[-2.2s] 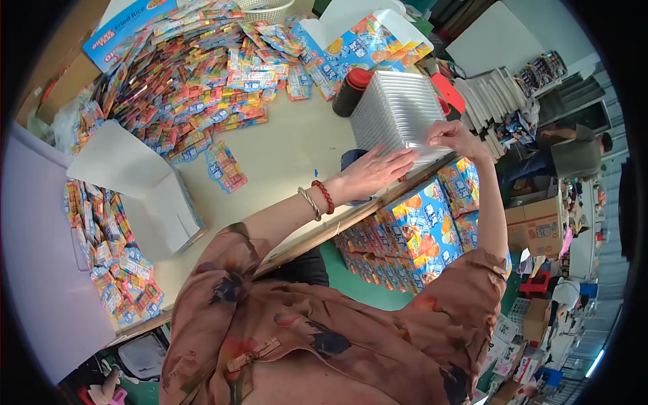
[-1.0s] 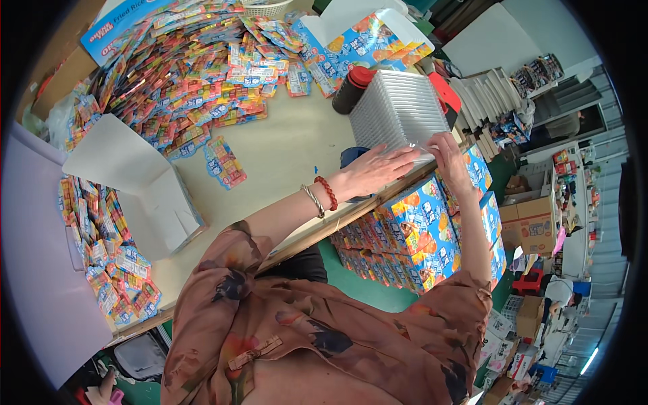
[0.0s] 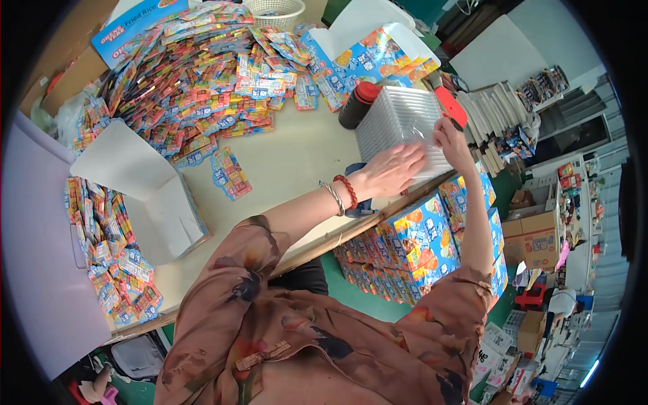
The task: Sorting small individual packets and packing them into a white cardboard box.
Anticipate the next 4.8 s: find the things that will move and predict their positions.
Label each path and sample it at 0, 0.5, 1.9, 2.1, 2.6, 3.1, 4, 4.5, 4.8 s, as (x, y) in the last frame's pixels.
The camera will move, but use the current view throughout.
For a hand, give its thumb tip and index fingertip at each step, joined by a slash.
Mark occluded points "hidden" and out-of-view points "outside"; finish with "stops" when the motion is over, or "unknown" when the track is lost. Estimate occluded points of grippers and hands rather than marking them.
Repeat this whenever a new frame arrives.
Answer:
white cardboard box with open lid: (162, 213) (162, 213) (180, 214) (229, 193) (318, 148) stops
clear plastic tray: (417, 124) outside hidden hidden hidden hidden hidden hidden hidden
single colorful packet: (231, 173) (231, 173) (231, 173) (231, 173) (231, 173) (231, 173) (242, 96) hidden hidden
left hand: (415, 178)/(428, 158) (417, 176)/(415, 127) (172, 252)/(154, 234) (205, 243)/(187, 218) (224, 241)/(214, 216) (165, 184)/(160, 172) (191, 159)/(183, 146) (151, 99)/(151, 99) (150, 103)/(149, 101)
right hand: (436, 130)/(437, 131) outside (213, 201)/(212, 176) (279, 189)/(277, 161) (349, 156)/(360, 137) (227, 166)/(230, 155) (232, 98)/(256, 81) (166, 68)/(169, 74) (166, 70)/(169, 71)

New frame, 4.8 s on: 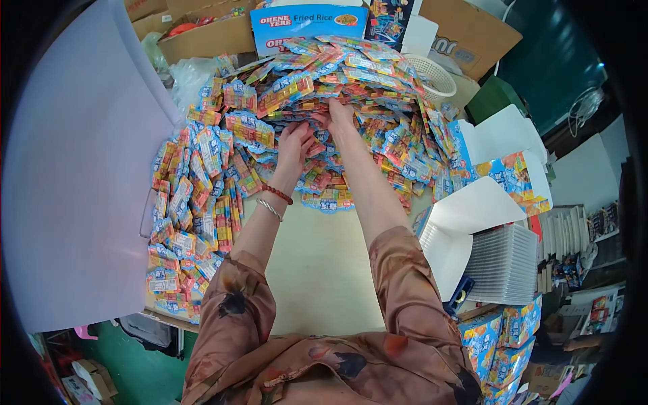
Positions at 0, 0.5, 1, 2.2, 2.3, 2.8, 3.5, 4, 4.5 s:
stack of colorful packets: hidden (331, 124) (330, 161) (330, 209) (327, 215) (315, 231) (305, 244) (325, 266) (326, 270)
left hand: (306, 125)/(303, 121) (304, 136)/(308, 135) (297, 150)/(308, 149) (314, 216)/(307, 203) (315, 221)/(308, 209) (310, 239)/(298, 219) (306, 255)/(293, 225) (306, 283)/(315, 254) (308, 287)/(316, 253)
right hand: (327, 95)/(327, 97) (343, 124)/(346, 122) (346, 178)/(352, 169) (365, 219)/(365, 210) (354, 228)/(355, 220) (324, 245)/(329, 236) (308, 270)/(316, 262) (358, 197)/(344, 181) (322, 226)/(319, 220)

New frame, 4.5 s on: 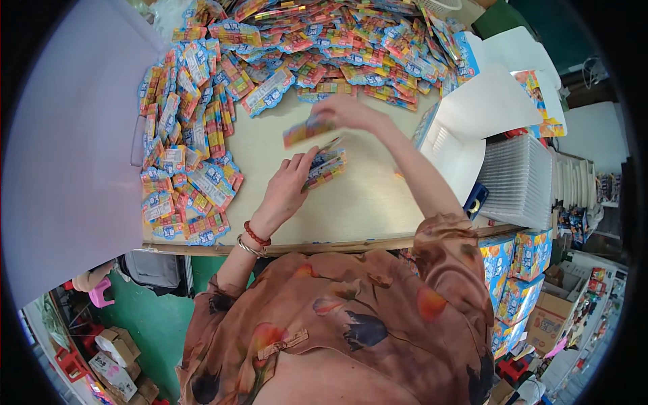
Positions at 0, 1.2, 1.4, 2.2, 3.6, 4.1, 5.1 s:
stack of colorful packets: (326, 167) (324, 175) (324, 177) (323, 171) (314, 174) (317, 188) (323, 194)
left hand: (307, 188)/(314, 147) (296, 195)/(304, 148) (296, 194)/(304, 147) (298, 195)/(307, 159) (302, 190)/(273, 135) (308, 206)/(294, 159) (318, 212)/(280, 155)
right hand: (319, 120)/(315, 115) (358, 158)/(357, 153) (378, 133)/(376, 127) (296, 146)/(287, 138) (357, 150)/(352, 149) (318, 144)/(310, 139) (368, 194)/(354, 172)

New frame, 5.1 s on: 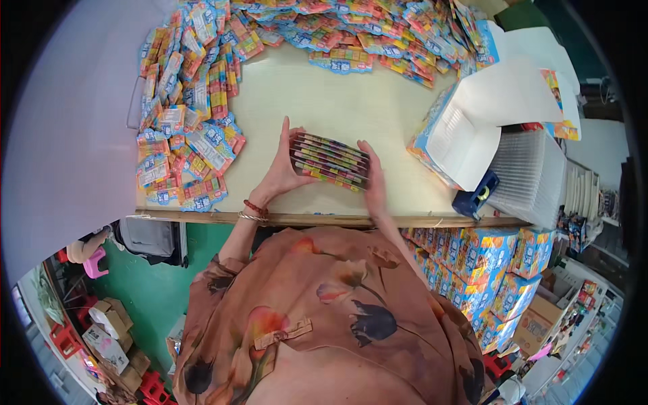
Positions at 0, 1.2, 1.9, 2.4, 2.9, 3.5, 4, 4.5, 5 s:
stack of colorful packets: (329, 162) (320, 160) (307, 133) (305, 155) (317, 159) stops
left hand: (321, 181)/(285, 118) (311, 178)/(298, 143) (298, 180)/(284, 139) (297, 189)/(280, 143) (308, 187)/(285, 130) (309, 186)/(273, 122) unknown
right hand: (377, 166)/(363, 142) (322, 54)/(327, 58) (326, 146)/(318, 136) (361, 141)/(360, 132) (353, 138)/(344, 132) (359, 164)/(356, 135) stops

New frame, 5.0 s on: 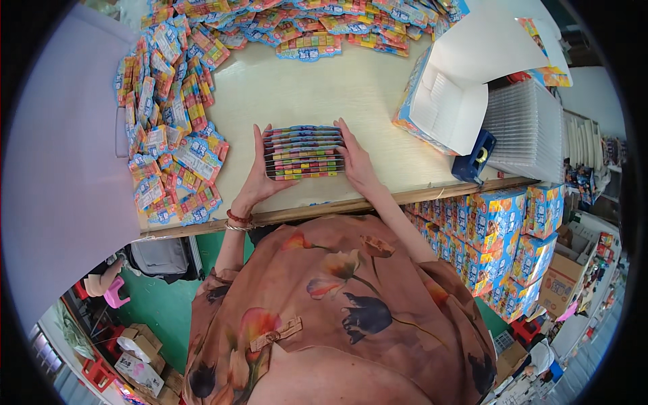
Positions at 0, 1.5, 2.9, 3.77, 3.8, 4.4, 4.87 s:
stack of colorful packets: (304, 153) (304, 157) (327, 161) (450, 119) (449, 118) (444, 124) (443, 124)
left hand: (300, 181)/(253, 124) (304, 181)/(261, 124) (316, 180)/(305, 130) (428, 130)/(442, 88) (428, 131)/(442, 89) (443, 128)/(432, 92) (421, 134)/(425, 98)
right hand: (342, 149)/(339, 120) (273, 129)/(272, 121) (350, 185)/(348, 135) (455, 150)/(472, 111) (456, 147)/(472, 113) (460, 142)/(461, 138) (453, 144)/(456, 139)

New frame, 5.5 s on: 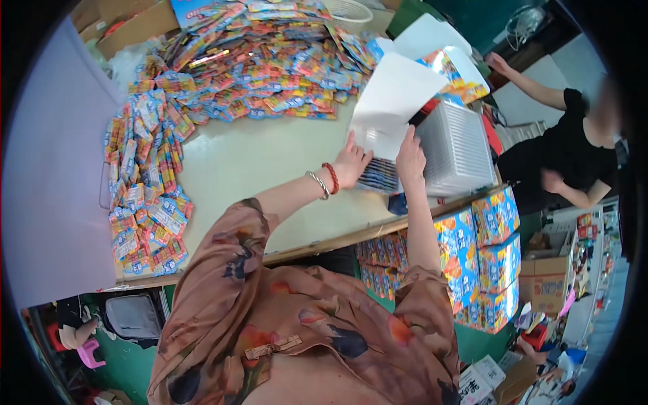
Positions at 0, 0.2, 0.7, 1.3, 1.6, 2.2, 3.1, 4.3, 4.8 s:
white cardboard box with open lid: (383, 142) (367, 141) (371, 122) stops
stack of colorful packets: (379, 174) (370, 174) (372, 150) (361, 141) stops
loose bunch of colorful packets: hidden hidden hidden hidden hidden hidden hidden (270, 72) (262, 149)
left hand: (349, 179)/(366, 151) (343, 183)/(356, 150) (345, 158)/(356, 126) (210, 135)/(208, 121) (188, 95)/(182, 82) (198, 73)/(204, 59) (207, 79)/(209, 65) (212, 115)/(187, 120) (263, 161)/(251, 157)
right hand: (403, 146)/(410, 129) (395, 143)/(398, 120) (388, 121)/(398, 100) (266, 66)/(269, 65) (255, 61)/(259, 59) (251, 55)/(258, 58) (242, 45)/(248, 47) (284, 74)/(295, 80) (277, 163)/(285, 157)

